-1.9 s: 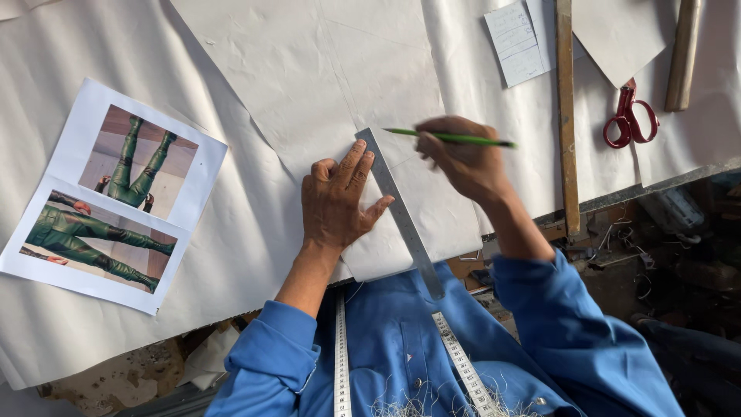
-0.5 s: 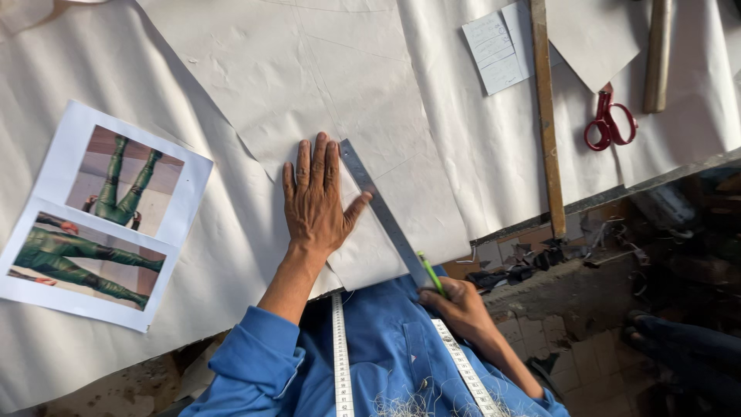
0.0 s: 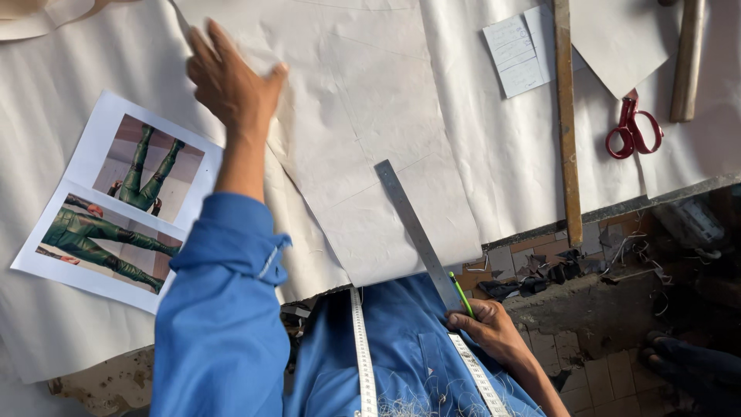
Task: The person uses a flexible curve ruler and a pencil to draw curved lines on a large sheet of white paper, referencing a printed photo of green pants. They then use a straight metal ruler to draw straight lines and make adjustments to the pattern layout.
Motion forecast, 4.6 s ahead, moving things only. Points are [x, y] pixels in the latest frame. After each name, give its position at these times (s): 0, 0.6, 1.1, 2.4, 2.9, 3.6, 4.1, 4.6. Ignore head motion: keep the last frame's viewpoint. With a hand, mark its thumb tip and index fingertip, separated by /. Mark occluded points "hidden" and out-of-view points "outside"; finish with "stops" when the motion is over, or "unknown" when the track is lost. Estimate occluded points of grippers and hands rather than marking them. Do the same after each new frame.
straight metal ruler: [419, 240] [410, 247] [408, 235] [369, 200] [363, 197] stops
green pencil: [463, 298] [459, 301] [453, 279] [422, 260] [419, 264] stops
large white paper pattern piece: [353, 116] [339, 140] [324, 95] stops
left hand: [279, 70]/[210, 27] [204, 25]/[135, 7] [388, 216]/[371, 183] [363, 183]/[337, 142] [359, 180]/[328, 136] [357, 179]/[331, 135] [356, 179]/[330, 133] [349, 176]/[326, 134]
right hand: [451, 318]/[447, 319] [450, 325]/[447, 323] [453, 302]/[448, 299] [411, 275]/[415, 278] [407, 272]/[420, 283] stops

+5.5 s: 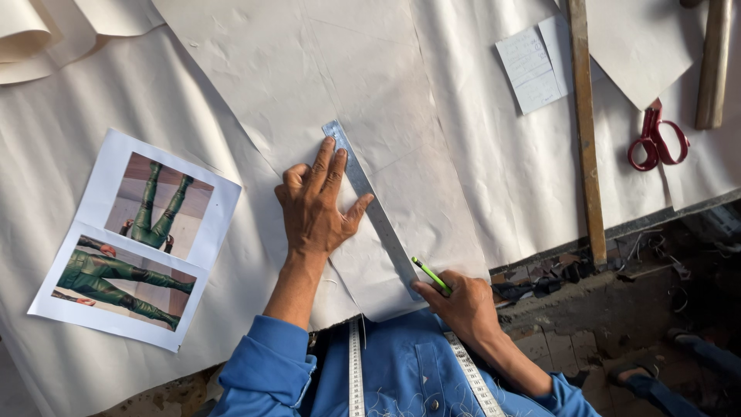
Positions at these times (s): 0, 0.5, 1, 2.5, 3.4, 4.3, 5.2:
straight metal ruler: [374, 211] [375, 209] [376, 207] [373, 202] [373, 199] [445, 135] [415, 245]
green pencil: [433, 276] [406, 96] [387, 90] [440, 273] [443, 273] [527, 214] [507, 297]
left hand: [373, 198]/[343, 155] [375, 191]/[341, 150] [376, 192]/[342, 150] [380, 218]/[341, 145] [380, 216]/[341, 143] [412, 288]/[388, 240] [404, 262]/[427, 233]
right hand: [421, 292]/[434, 296] [371, 98]/[370, 110] [346, 104]/[350, 106] [407, 247]/[408, 240] [419, 249]/[419, 237] [513, 199]/[515, 192] [494, 279]/[491, 267]

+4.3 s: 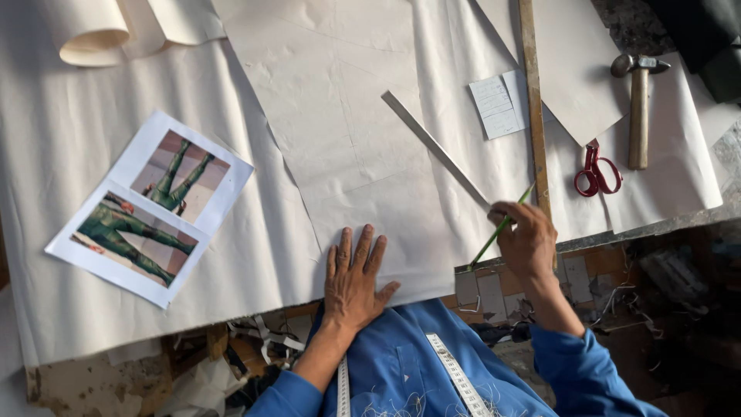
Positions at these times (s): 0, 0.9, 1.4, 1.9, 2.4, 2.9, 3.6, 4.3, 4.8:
straight metal ruler: [440, 154] [404, 246] [354, 204] [354, 204] [349, 205] [364, 186] [364, 196] [358, 221] [430, 235]
green pencil: [502, 227] [481, 301] [435, 189] [440, 195] [451, 197] [462, 168] [434, 174] [435, 234] [469, 312]
large white paper pattern piece: [345, 125] [338, 112] stops
left hand: [397, 285]/[381, 237] [394, 251]/[417, 222] [339, 219]/[350, 207] [340, 217]/[349, 207] [336, 216]/[347, 207] [337, 201]/[352, 192] [335, 199]/[349, 189] [347, 233]/[353, 215] [386, 200]/[397, 181]
right hand: [492, 213]/[493, 208] [471, 284]/[469, 273] [422, 182]/[428, 171] [428, 190]/[434, 182] [440, 176]/[445, 156] [422, 164]/[422, 167] [410, 171]/[413, 174] [419, 224]/[419, 207] [457, 291]/[454, 284]

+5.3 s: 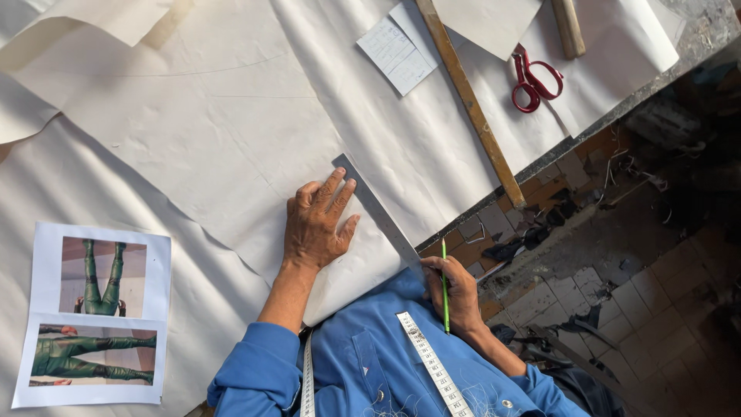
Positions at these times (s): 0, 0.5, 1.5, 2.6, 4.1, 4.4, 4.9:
green pencil: [445, 285] [442, 285] [488, 290] [443, 175] [383, 147] [428, 281] [418, 327]
large white paper pattern piece: [241, 151] [241, 151] [241, 151] [241, 151] [241, 151] [241, 151] [252, 136]
left hand: [355, 217]/[353, 182] [353, 217]/[359, 187] [353, 219]/[358, 186] [348, 217]/[350, 186] [347, 217]/[349, 185] [349, 226]/[350, 189] [258, 272]/[241, 229]
right hand: [426, 269]/[422, 261] [423, 269]/[421, 263] [465, 256]/[462, 239] [396, 159]/[399, 160] [355, 149]/[353, 142] [420, 266]/[423, 250] [423, 314]/[422, 300]

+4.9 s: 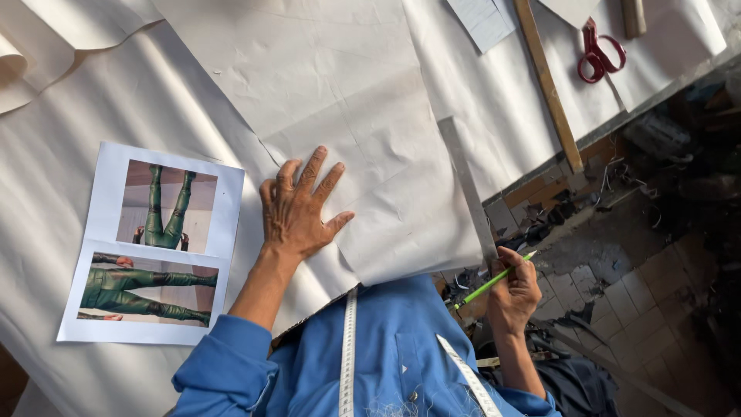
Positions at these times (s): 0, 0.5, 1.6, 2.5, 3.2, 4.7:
straight metal ruler: [468, 191] [368, 245] [348, 263] [341, 250] [360, 276] [439, 244]
green pencil: [493, 280] [425, 320] [406, 331] hidden [350, 176] [493, 340]
large white paper pattern piece: [336, 93] [329, 118] [329, 118] [329, 118] [329, 118] [328, 109]
left hand: [347, 215]/[336, 171] [285, 200]/[293, 175] [313, 217]/[309, 201] [344, 256]/[320, 218] [343, 256]/[325, 221] [281, 133]/[234, 90]
right hand: [498, 268]/[499, 255] [416, 305]/[415, 292] [396, 324]/[398, 313] [355, 203]/[357, 204] [320, 194]/[323, 195] [468, 318]/[466, 308]

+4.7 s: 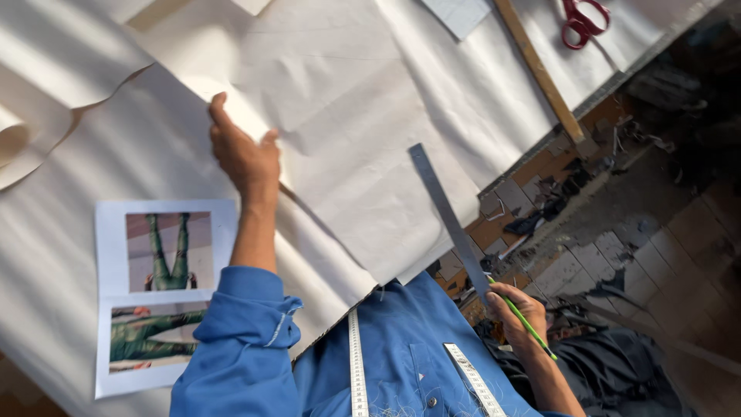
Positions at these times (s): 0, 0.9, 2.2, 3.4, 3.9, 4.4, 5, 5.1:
straight metal ruler: [452, 226] [436, 191] [429, 180] [402, 230] [368, 262] [363, 260] [358, 255] [357, 256]
green pencil: [521, 316] [518, 287] [458, 160] [435, 167] [435, 171] [432, 208] [377, 235] [377, 236]
large white paper pattern piece: [318, 104] [304, 111] stops
left hand: [273, 135]/[219, 99] [429, 178]/[406, 133] [430, 188]/[391, 133] [398, 231]/[369, 183] [365, 252]/[339, 215] [361, 250]/[316, 206] [358, 244]/[306, 202] [357, 245]/[305, 202]
right hand: [491, 297]/[488, 288] [486, 264]/[482, 255] [421, 142]/[422, 131] [406, 154]/[414, 136] [407, 159]/[414, 142] [410, 176]/[408, 149] [343, 221]/[336, 212] [343, 222]/[337, 212]

